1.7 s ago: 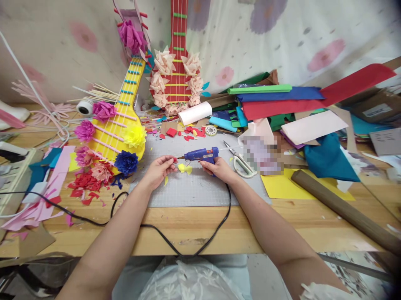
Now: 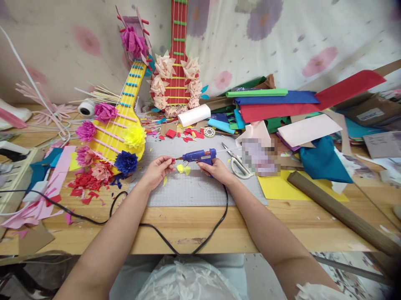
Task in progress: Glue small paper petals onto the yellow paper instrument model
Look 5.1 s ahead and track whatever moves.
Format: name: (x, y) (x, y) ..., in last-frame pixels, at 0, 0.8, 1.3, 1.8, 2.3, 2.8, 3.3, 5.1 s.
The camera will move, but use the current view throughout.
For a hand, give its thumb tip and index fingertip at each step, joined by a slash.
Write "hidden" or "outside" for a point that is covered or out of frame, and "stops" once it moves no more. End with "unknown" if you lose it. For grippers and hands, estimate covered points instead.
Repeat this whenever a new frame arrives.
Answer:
blue hot glue gun: (201, 156) (209, 150) (213, 147) stops
yellow paper instrument model: (118, 132) (118, 132) (118, 132) (118, 132) (118, 132) (110, 135) hidden (132, 151)
red paper instrument model: (177, 81) (177, 81) (177, 81) (177, 81) (177, 81) (177, 81) (177, 81) (200, 122)
small red paper petal: (173, 161) (173, 161) (174, 164) (131, 129) (86, 107) (63, 103) (64, 103) (157, 109)
left hand: (173, 160)/(173, 160) (174, 161)/(173, 160) (174, 163)/(173, 163) (132, 130)/(127, 127) (86, 111)/(81, 107) (64, 106)/(58, 101) (60, 105)/(55, 99) (159, 111)/(158, 110)
right hand: (197, 163)/(203, 170) (205, 154)/(209, 157) (208, 152)/(214, 153) (223, 135)/(230, 129) (137, 112)/(135, 118) (128, 112)/(128, 116) unknown

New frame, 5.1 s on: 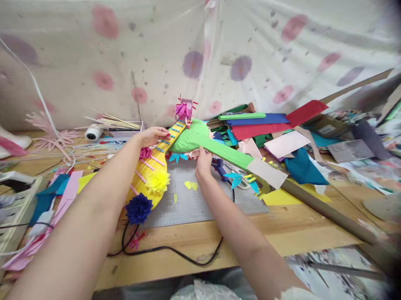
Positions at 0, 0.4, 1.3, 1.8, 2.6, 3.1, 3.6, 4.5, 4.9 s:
yellow paper instrument model: (149, 171) (140, 168) (121, 166) (131, 167) (159, 174) (152, 176) (145, 170) stops
red paper instrument model: (204, 142) (194, 120) (175, 108) stops
small red paper petal: (168, 133) (152, 125) (119, 119) (134, 118) hidden hidden hidden hidden hidden
left hand: (170, 135)/(168, 134) (151, 124)/(151, 123) (118, 119)/(117, 118) (133, 117)/(132, 118) (187, 145)/(185, 144) (171, 156)/(171, 158) (174, 162)/(173, 166) stops
right hand: (201, 145)/(200, 146) (198, 117)/(201, 118) (167, 83)/(178, 77) (175, 90)/(176, 90) (190, 148)/(180, 152) (206, 175)/(201, 181) (211, 176)/(205, 181) (208, 178)/(203, 184) (207, 177)/(202, 184)

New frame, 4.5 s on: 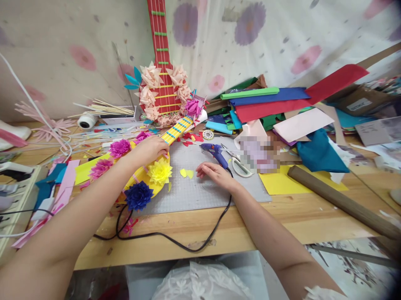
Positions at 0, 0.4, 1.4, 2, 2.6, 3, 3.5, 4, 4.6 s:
left hand: (166, 151)/(166, 154) (166, 151)/(166, 154) (190, 136)/(192, 134) (184, 170)/(189, 163) (178, 174)/(182, 170) (179, 174)/(183, 170) (179, 176)/(185, 167) (180, 175)/(183, 165) (178, 175)/(180, 162)
right hand: (202, 167)/(197, 173) (201, 166)/(197, 173) (198, 168)/(197, 173) (201, 168)/(198, 167) (187, 162)/(186, 158) (183, 152)/(184, 149) (191, 164)/(187, 160) (189, 171)/(183, 165) (188, 168)/(186, 163)

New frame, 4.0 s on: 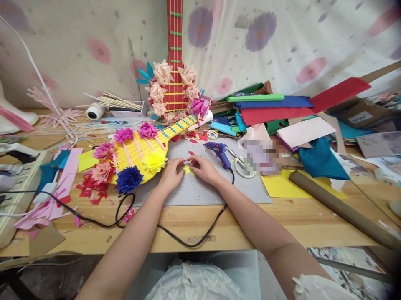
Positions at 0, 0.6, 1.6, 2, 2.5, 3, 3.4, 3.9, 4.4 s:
blue hot glue gun: (217, 150) (217, 150) (217, 150) (217, 150) (217, 150) (217, 150) (217, 150) (218, 147) (211, 156)
small yellow paper petal: (187, 169) (187, 169) (189, 163) (189, 162) (190, 162) (190, 161) (186, 160) stops
left hand: (183, 170)/(186, 161) (180, 170)/(183, 158) (183, 166)/(184, 158) (189, 162)/(188, 162) (188, 163)/(190, 161) (192, 163)/(190, 160) (187, 158)/(183, 158) (185, 159)/(183, 158) (183, 159)/(181, 159)
right hand: (192, 168)/(186, 161) (192, 164)/(190, 159) (194, 160)/(194, 153) (194, 157)/(196, 151) (192, 159)/(195, 151) (193, 161)/(190, 154) (222, 167)/(224, 169) (211, 151)/(215, 155) (208, 163)/(210, 165)

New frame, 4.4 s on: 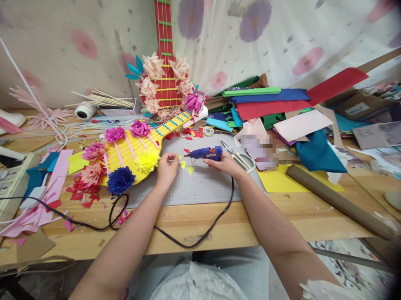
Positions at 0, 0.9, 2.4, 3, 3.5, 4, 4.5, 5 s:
blue hot glue gun: (206, 153) (203, 155) (214, 144) stops
small yellow paper petal: (180, 157) (180, 158) (188, 160) (165, 129) (161, 129) (160, 136) (160, 132) hidden
left hand: (178, 157)/(176, 157) (179, 158)/(177, 159) (187, 160)/(185, 160) (161, 136)/(166, 125) (157, 133)/(163, 126) (155, 136)/(161, 128) stops
right hand: (203, 160)/(206, 162) (201, 162)/(202, 162) (207, 147)/(213, 150) (185, 146)/(188, 142) (164, 138)/(165, 131) (165, 142)/(167, 135) (163, 141)/(165, 135) (161, 143)/(166, 137)

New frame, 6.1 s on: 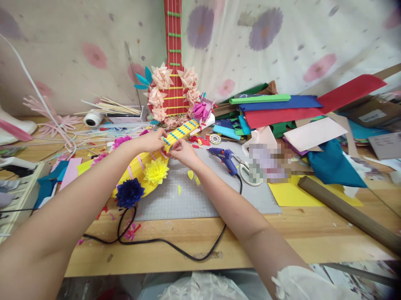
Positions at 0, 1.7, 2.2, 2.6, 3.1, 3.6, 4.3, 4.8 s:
blue hot glue gun: (223, 156) (223, 156) (223, 156) (223, 156) (223, 156) (224, 156) (219, 164) (218, 164)
small yellow paper petal: (190, 174) (190, 174) (191, 174) (191, 174) (192, 172) (193, 167) stops
right hand: (168, 154)/(174, 149) (185, 159)/(186, 153) (200, 174)/(198, 171) (203, 181)/(198, 174) (200, 176)/(201, 168) (227, 166)/(234, 164) (216, 172)/(216, 170) (215, 173)/(214, 167)

